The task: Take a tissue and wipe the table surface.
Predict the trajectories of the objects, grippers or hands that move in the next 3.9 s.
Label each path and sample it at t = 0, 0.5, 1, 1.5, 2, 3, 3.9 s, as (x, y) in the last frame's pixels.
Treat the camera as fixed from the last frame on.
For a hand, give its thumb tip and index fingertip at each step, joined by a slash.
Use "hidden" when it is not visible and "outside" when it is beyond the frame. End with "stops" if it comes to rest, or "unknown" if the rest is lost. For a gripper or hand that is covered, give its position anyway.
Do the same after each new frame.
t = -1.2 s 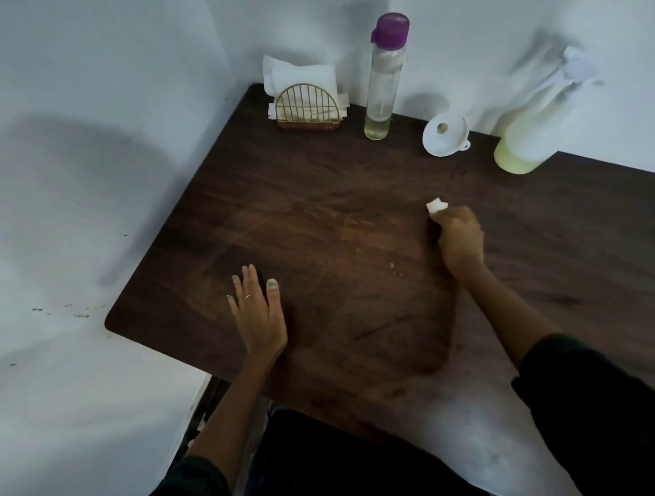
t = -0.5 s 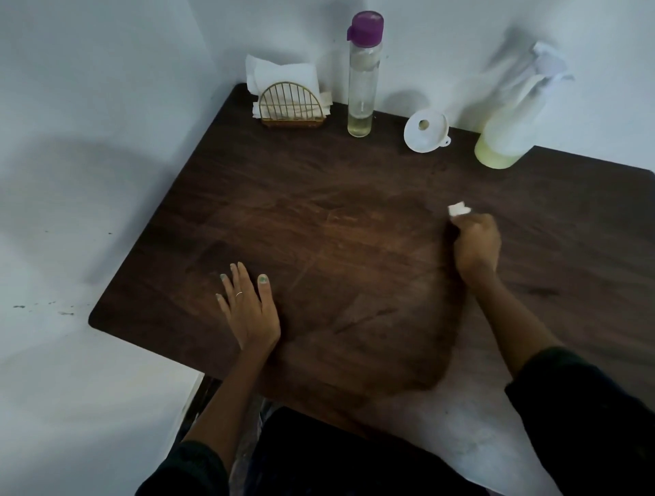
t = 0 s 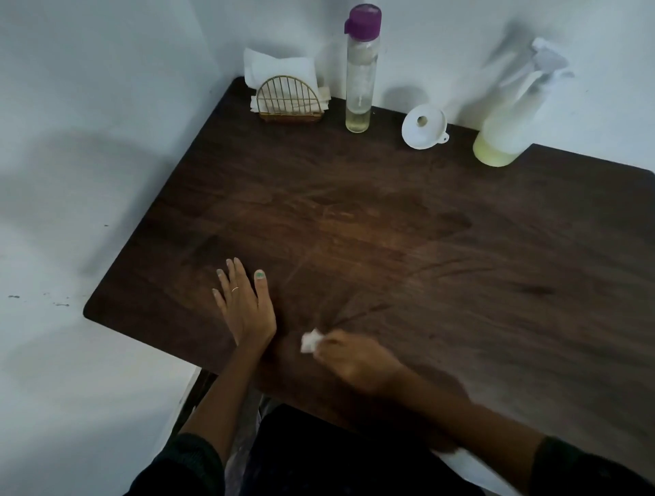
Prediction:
small folded white tissue: (311, 342) (396, 259) (447, 213) (334, 256) (369, 248) (332, 321) (385, 359)
left hand: (256, 272)/(232, 260) (264, 276)/(237, 264) (264, 277)/(237, 264) (264, 277)/(238, 263) (266, 277)/(238, 263) (261, 292)/(249, 275) (381, 360)/(383, 349)
right hand: (317, 352)/(309, 346) (393, 282)/(393, 283) (450, 233)/(442, 226) (342, 274)/(334, 271) (386, 247)/(376, 241) (333, 336)/(328, 333) (389, 360)/(394, 346)

